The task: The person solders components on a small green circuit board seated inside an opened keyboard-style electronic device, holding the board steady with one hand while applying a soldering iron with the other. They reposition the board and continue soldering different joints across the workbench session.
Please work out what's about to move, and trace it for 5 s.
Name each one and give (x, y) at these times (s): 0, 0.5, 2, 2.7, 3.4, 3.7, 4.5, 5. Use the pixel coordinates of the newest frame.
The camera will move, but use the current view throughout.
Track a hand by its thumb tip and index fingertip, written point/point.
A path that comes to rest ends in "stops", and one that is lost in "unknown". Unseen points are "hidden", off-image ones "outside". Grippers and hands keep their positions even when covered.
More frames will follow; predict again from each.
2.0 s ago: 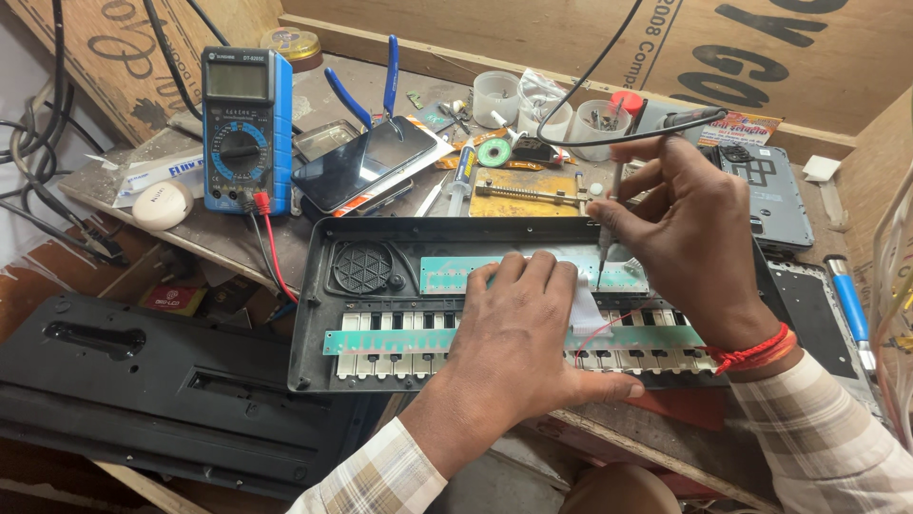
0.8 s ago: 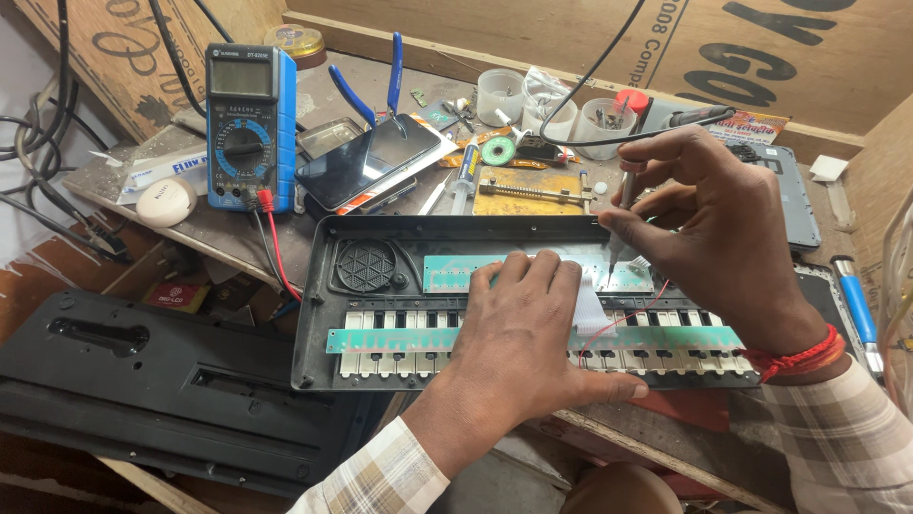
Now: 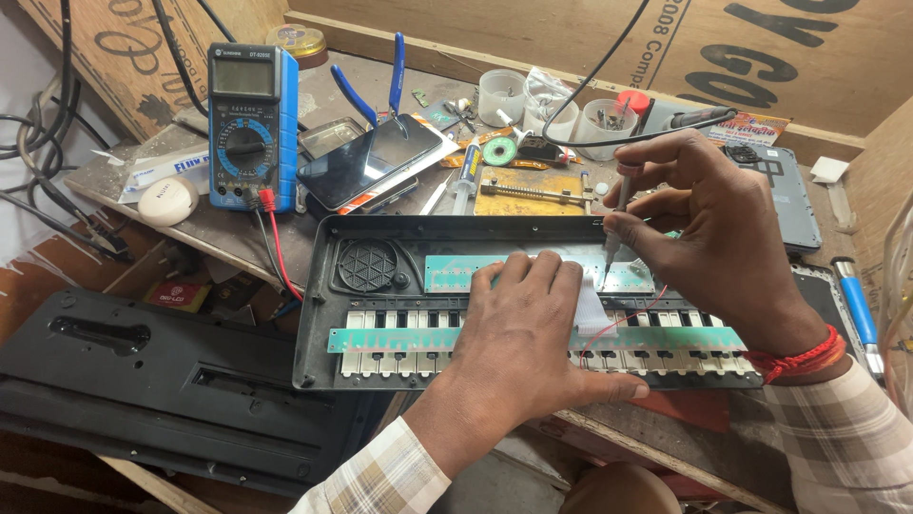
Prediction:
right hand: (613, 220)/(623, 158) (616, 233)/(619, 168) (605, 205)/(635, 158) (619, 208)/(655, 158) (614, 219)/(620, 166) (610, 211)/(614, 161) (622, 210)/(667, 156) (642, 240)/(622, 188)

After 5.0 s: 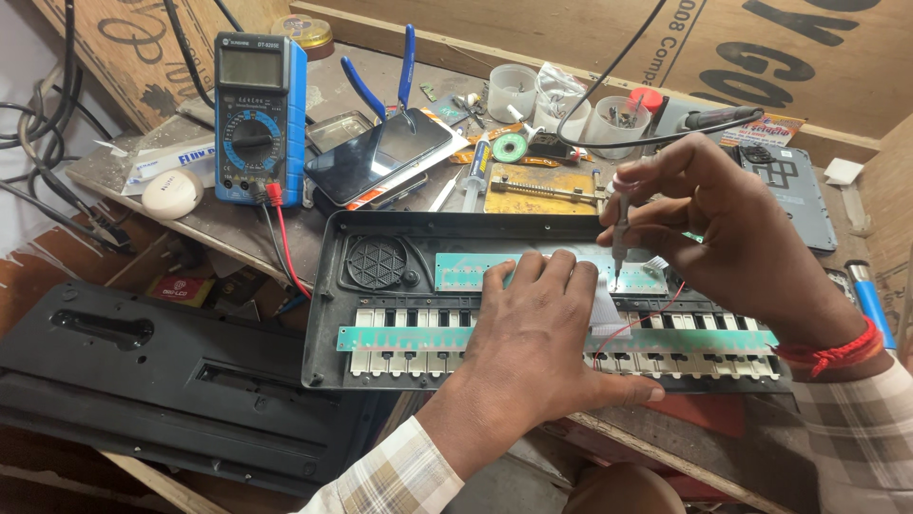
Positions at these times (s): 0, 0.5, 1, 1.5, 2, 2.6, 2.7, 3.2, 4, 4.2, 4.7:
silver precision screwdriver: (622, 231) (602, 232) (623, 217) (615, 225) (632, 227) (607, 222) (605, 222) (614, 221) (611, 218) (618, 219) (650, 225)
right hand: (654, 241)/(636, 188) (597, 238)/(599, 189) (599, 216)/(626, 154) (631, 236)/(593, 171) (650, 225)/(628, 175) (602, 228)/(574, 160) (602, 227)/(574, 160) (613, 215)/(595, 147) (610, 216)/(591, 152) (607, 209)/(604, 151) (633, 213)/(683, 162)

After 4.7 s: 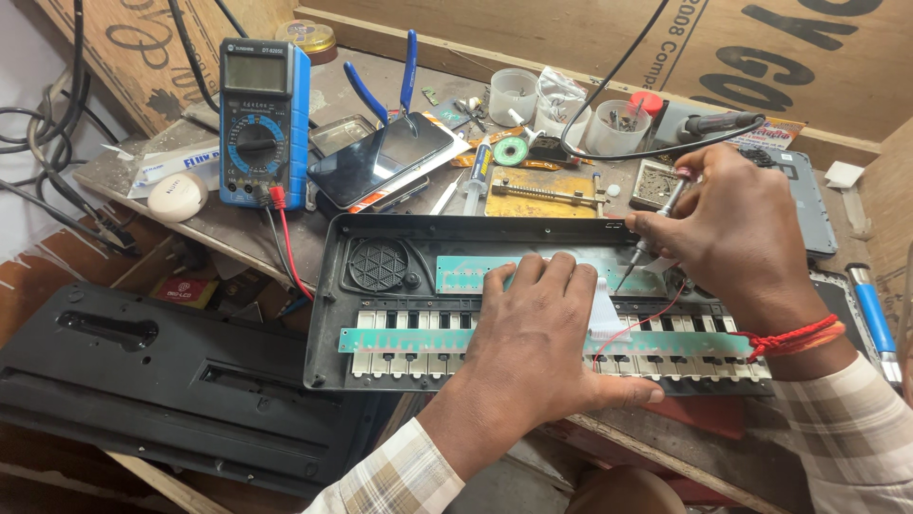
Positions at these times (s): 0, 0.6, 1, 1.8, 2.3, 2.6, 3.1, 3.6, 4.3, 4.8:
silver precision screwdriver: (651, 230) (642, 221) (622, 225) (617, 224) (635, 224) (655, 229) (636, 225) (611, 228) (637, 226) (655, 229)
right hand: (633, 218)/(683, 168) (642, 213)/(652, 156) (630, 230)/(616, 158) (618, 219)/(605, 156) (624, 220)/(649, 165) (641, 222)/(688, 173) (631, 221)/(649, 156) (608, 235)/(594, 169) (630, 217)/(660, 163) (634, 221)/(691, 169)

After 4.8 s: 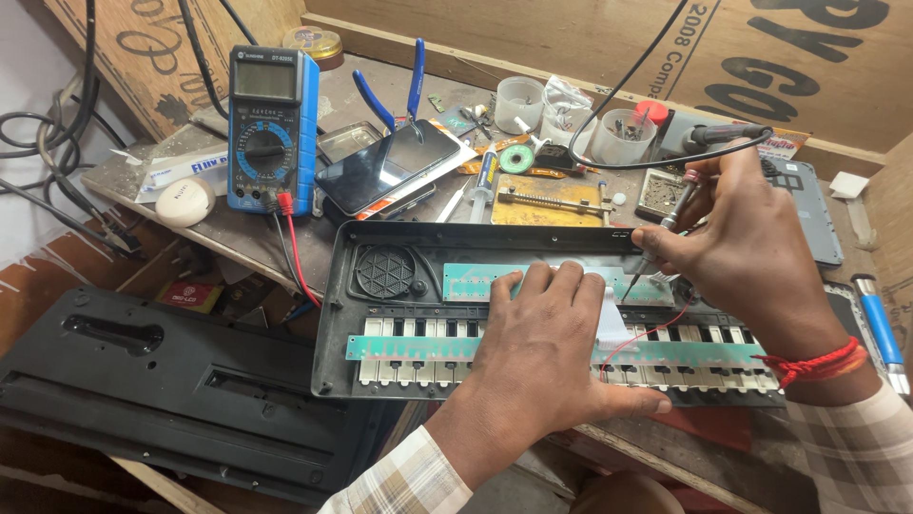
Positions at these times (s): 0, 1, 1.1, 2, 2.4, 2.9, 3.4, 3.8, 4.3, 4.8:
silver precision screwdriver: (658, 237) (633, 233) (636, 233) (649, 237) (655, 236) (645, 231) (639, 232) (630, 239) (615, 235) (657, 236)
right hand: (637, 229)/(694, 178) (642, 240)/(635, 170) (640, 238)/(638, 170) (644, 225)/(677, 175) (649, 230)/(694, 178) (650, 226)/(664, 168) (643, 231)/(656, 174) (652, 251)/(627, 182) (618, 235)/(610, 178) (635, 231)/(685, 181)

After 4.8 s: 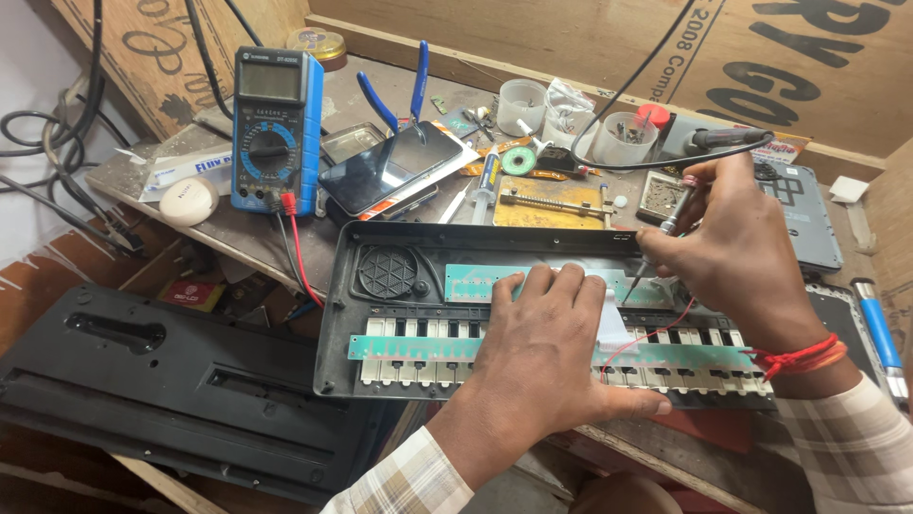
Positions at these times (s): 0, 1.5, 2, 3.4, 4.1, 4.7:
silver precision screwdriver: (658, 238) (637, 235) (647, 237) (601, 234) (647, 236) (652, 236)
right hand: (636, 232)/(686, 183) (633, 226)/(649, 169) (633, 237)/(682, 185) (602, 248)/(579, 183) (637, 236)/(674, 179) (654, 245)/(679, 179)

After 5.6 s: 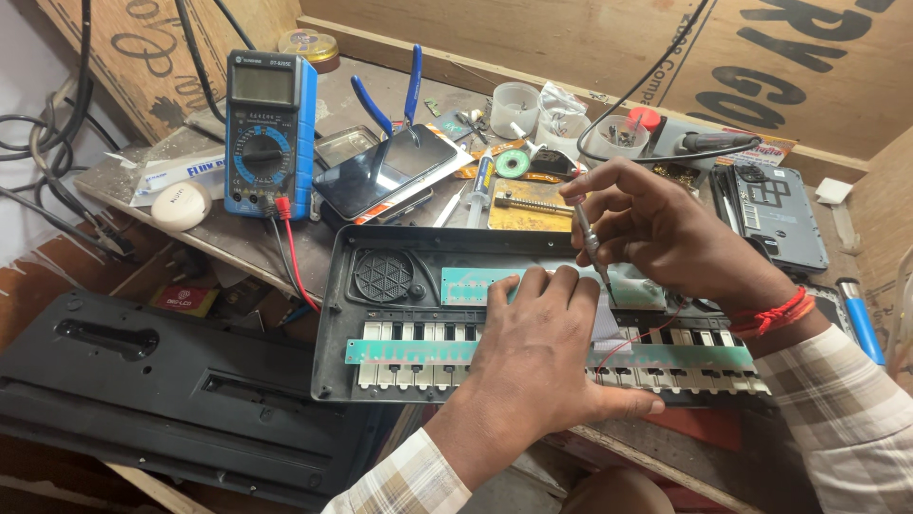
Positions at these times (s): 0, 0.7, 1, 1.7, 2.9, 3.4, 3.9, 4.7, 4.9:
silver precision screwdriver: (591, 244) (610, 234) (629, 239) (632, 236) (625, 233) (644, 225) (634, 236) stops
left hand: (655, 417)/(582, 287) (654, 414)/(584, 299) (654, 416)/(583, 301) (650, 411)/(580, 303) (648, 413)/(575, 303) (647, 411)/(576, 301) (650, 413)/(578, 304) (634, 362)/(584, 278) (598, 321)/(581, 294)
right hand: (624, 264)/(565, 198) (608, 238)/(599, 175) (626, 237)/(640, 180) (627, 241)/(640, 174) (629, 224)/(638, 173) (659, 203)/(667, 154) (646, 213)/(653, 170) (652, 203)/(662, 160) (651, 205)/(658, 162)

